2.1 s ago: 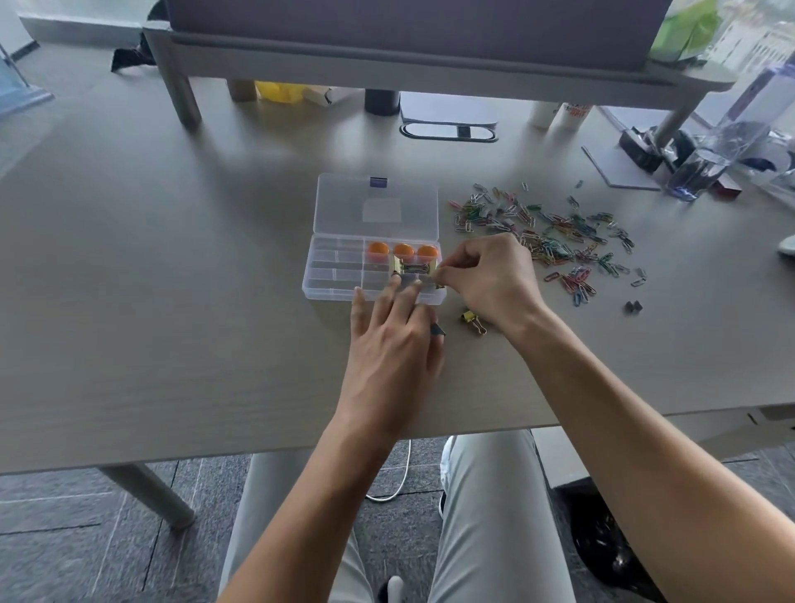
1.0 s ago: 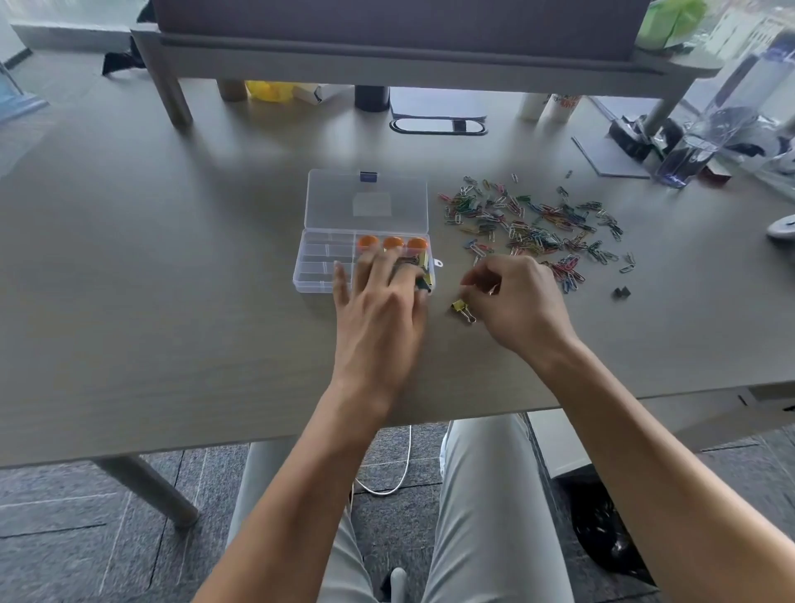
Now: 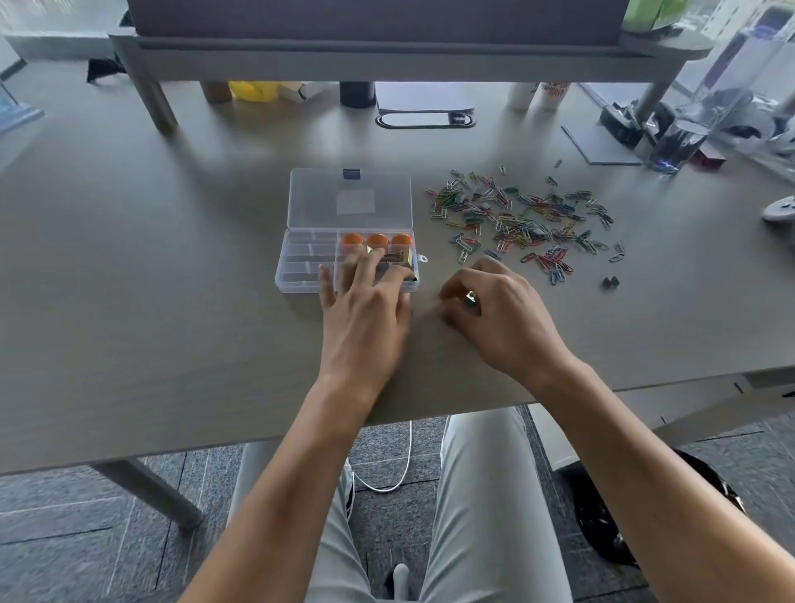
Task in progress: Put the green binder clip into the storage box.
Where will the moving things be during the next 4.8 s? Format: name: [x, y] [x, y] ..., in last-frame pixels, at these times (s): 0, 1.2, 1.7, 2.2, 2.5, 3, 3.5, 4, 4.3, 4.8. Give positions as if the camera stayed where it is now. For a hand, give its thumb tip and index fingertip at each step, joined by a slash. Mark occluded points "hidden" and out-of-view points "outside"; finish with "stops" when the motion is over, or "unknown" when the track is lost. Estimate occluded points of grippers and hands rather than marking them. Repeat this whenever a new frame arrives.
yellow binder clip: hidden [410, 257] [400, 270] [401, 271] [411, 277] stops
yellow binder clip: hidden hidden hidden hidden hidden [515, 314] [521, 315] [516, 296] [451, 272] [389, 260]
blue binder clip: hidden hidden hidden hidden hidden [478, 300] [468, 319] [451, 324] [405, 319] [398, 328]
left hand: [401, 294]/[404, 274] [400, 297]/[383, 263] [402, 299]/[388, 263] [401, 303]/[381, 263] [410, 300]/[390, 261] [476, 317]/[469, 287] [472, 325]/[461, 306] [447, 327]/[436, 321] [405, 327]/[395, 324] [391, 331]/[387, 321]
right hand: [450, 305]/[442, 297] [411, 253]/[424, 253] [402, 263]/[410, 269] [408, 269]/[410, 265] [455, 257]/[456, 262] [522, 313]/[529, 303] [510, 320]/[522, 310] [515, 301]/[511, 290] [451, 271]/[455, 266] [392, 255]/[400, 254]

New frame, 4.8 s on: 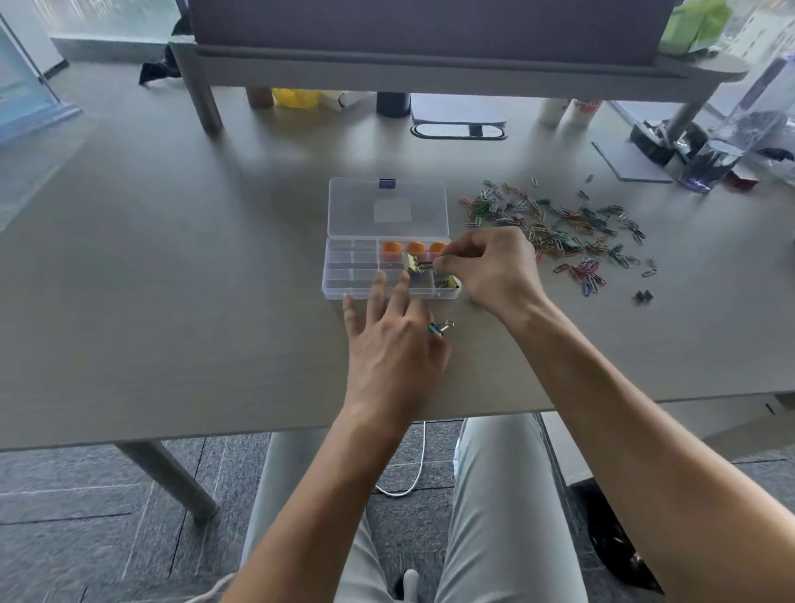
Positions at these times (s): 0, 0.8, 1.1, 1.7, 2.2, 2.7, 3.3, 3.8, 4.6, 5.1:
yellow binder clip: [431, 264] [419, 276] [419, 276] [420, 279] [429, 285] [429, 285] [429, 285] [429, 285] hidden hidden
blue binder clip: [437, 329] [434, 335] [433, 335] [432, 334] [424, 300] [412, 276] [411, 278] hidden hidden [413, 283]
yellow binder clip: hidden hidden hidden hidden hidden [529, 312] [530, 316] [517, 325] [521, 329] [546, 313]
left hand: [431, 332]/[425, 322] [427, 340]/[423, 327] [426, 339]/[423, 320] [425, 340]/[423, 316] [418, 305]/[414, 289] [409, 281]/[405, 263] [406, 288]/[404, 263] [415, 304]/[415, 283] [468, 300]/[455, 272] [493, 294]/[488, 291]
right hand: [433, 259]/[441, 258] [431, 270]/[430, 275] [428, 272]/[433, 273] [434, 271]/[430, 272] [499, 284]/[497, 280] [522, 311]/[526, 296] [521, 313]/[527, 304] [512, 319]/[523, 308] [518, 330]/[528, 324] [553, 321]/[558, 317]

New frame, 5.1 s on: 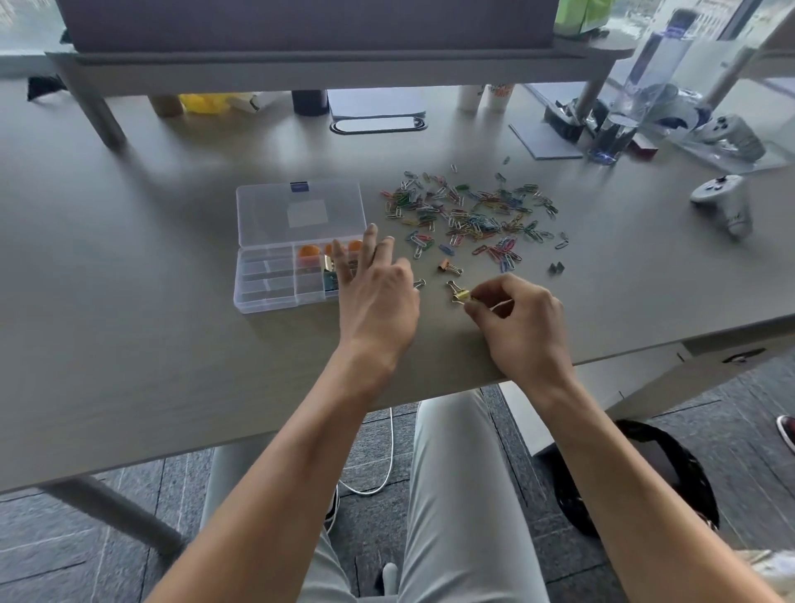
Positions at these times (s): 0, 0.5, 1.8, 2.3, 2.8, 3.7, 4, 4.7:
green binder clip: [416, 286] [340, 321] [345, 325] [345, 326] [339, 319] [315, 295] [308, 288] [308, 288]
yellow binder clip: [461, 295] [386, 262] [337, 278] [340, 281] [343, 280] [343, 280] [343, 280] hidden
yellow binder clip: hidden hidden hidden hidden hidden [455, 296] [420, 280] [323, 262]
left hand: [410, 283]/[407, 280] [345, 319]/[335, 313] [342, 330]/[337, 322] [345, 331]/[338, 320] [330, 325]/[326, 306] [298, 282]/[299, 267] [292, 309]/[296, 283] [280, 313]/[277, 278]
right hand: [468, 302]/[472, 298] [384, 264]/[390, 257] [344, 278]/[343, 274] [349, 280]/[346, 280] [364, 277]/[350, 270] [447, 293]/[458, 285] [415, 288]/[418, 276] [321, 262]/[323, 261]

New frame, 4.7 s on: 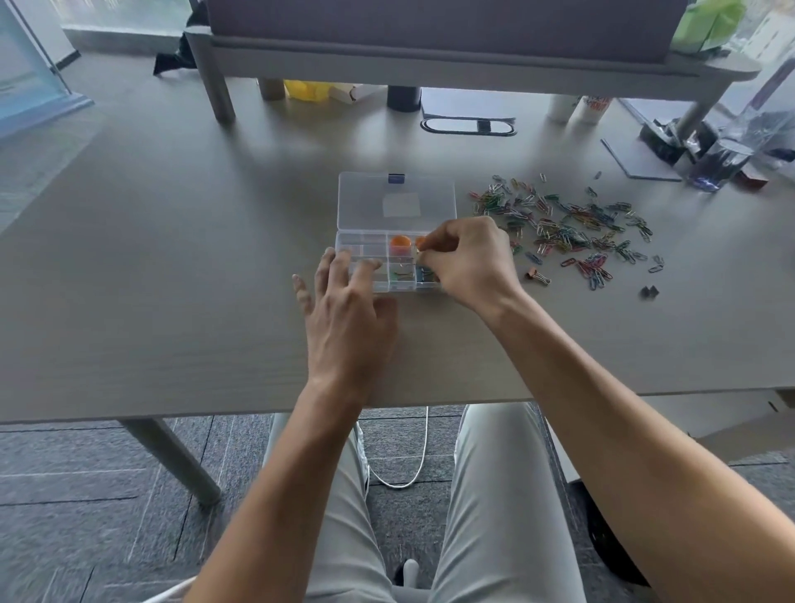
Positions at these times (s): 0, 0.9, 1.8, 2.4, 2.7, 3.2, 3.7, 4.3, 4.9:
yellow binder clip: [419, 254] [408, 266] [411, 273] stops
orange binder clip: [535, 276] [535, 276] [535, 276] [535, 272] [547, 274] [586, 273] [458, 257] [404, 268] [404, 275]
left hand: [377, 296]/[376, 262] [381, 310]/[373, 265] [398, 300]/[369, 254] [517, 274]/[494, 237] [532, 245]/[516, 218] [554, 254]/[537, 231] [412, 279]/[385, 242] [400, 308]/[377, 254] [401, 310]/[390, 261]
right hand: [420, 253]/[421, 252] [413, 256]/[410, 259] [425, 261]/[420, 261] [530, 272]/[536, 270] [538, 272]/[546, 274] [577, 274]/[583, 264] [455, 262]/[463, 251] [406, 269]/[409, 265] [413, 278]/[414, 278]

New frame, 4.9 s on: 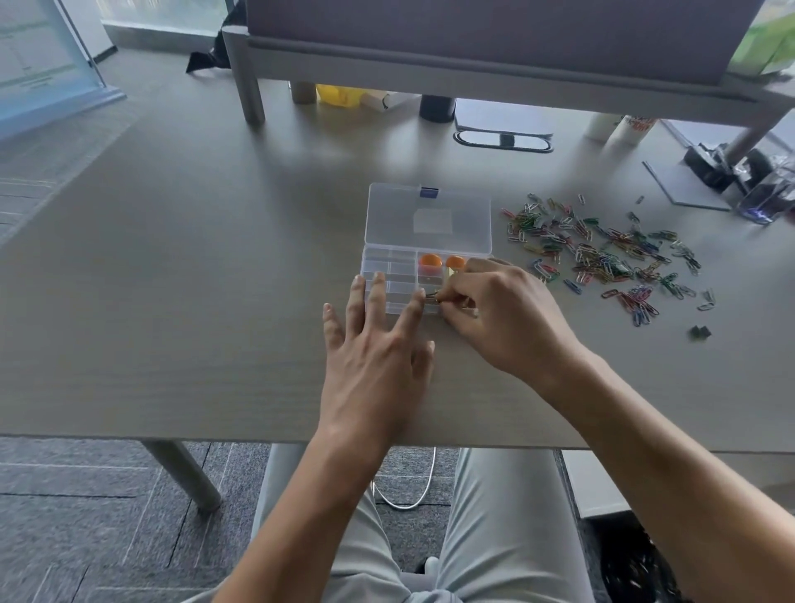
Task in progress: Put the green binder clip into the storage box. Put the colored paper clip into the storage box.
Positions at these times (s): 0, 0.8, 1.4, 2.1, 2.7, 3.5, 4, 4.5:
left hand: [429, 337]/[421, 282] [548, 316]/[524, 261] [595, 224]/[575, 222] [569, 226]/[555, 220] [575, 191]/[565, 200] [533, 215]/[532, 214] [548, 214]/[535, 213] [542, 184]/[530, 198]
right hand: [445, 302]/[445, 303] [595, 310]/[588, 309] [647, 257]/[642, 263] [625, 266]/[629, 263] [641, 218]/[630, 213] [557, 221]/[560, 218] [611, 197]/[592, 208] [613, 203]/[612, 203]

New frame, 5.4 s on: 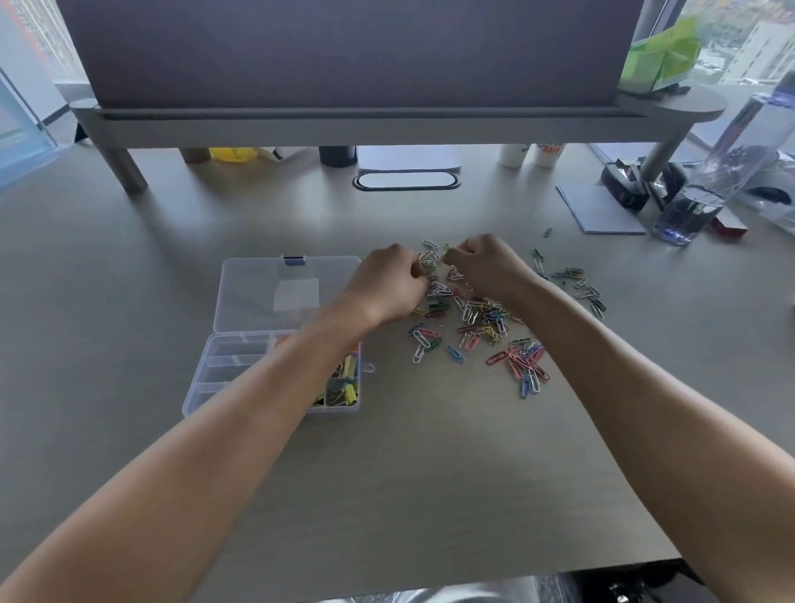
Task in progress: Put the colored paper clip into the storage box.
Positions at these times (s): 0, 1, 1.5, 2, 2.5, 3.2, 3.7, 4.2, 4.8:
small gray staple pieces: [591, 397] [591, 397] [591, 392] [496, 384] [384, 374] [383, 350] [377, 355] [370, 361] [383, 367]
bunch of metal staple pieces: hidden [482, 256] [512, 328] [466, 369] [206, 373] [285, 371] stops
left hand: [420, 280]/[414, 290] [484, 261]/[496, 264] [522, 322]/[541, 312] [455, 379]/[471, 353] [164, 348]/[203, 337] [201, 303]/[279, 315] [228, 341]/[249, 328] [253, 387]/[257, 389] [256, 376]/[255, 397]
right hand: [445, 257]/[461, 274] [624, 284]/[631, 293] [593, 379]/[606, 380] [584, 391]/[587, 428] [382, 334]/[343, 344] [380, 312]/[348, 312] [370, 319]/[338, 318] [363, 323]/[331, 323] [381, 330]/[351, 333]

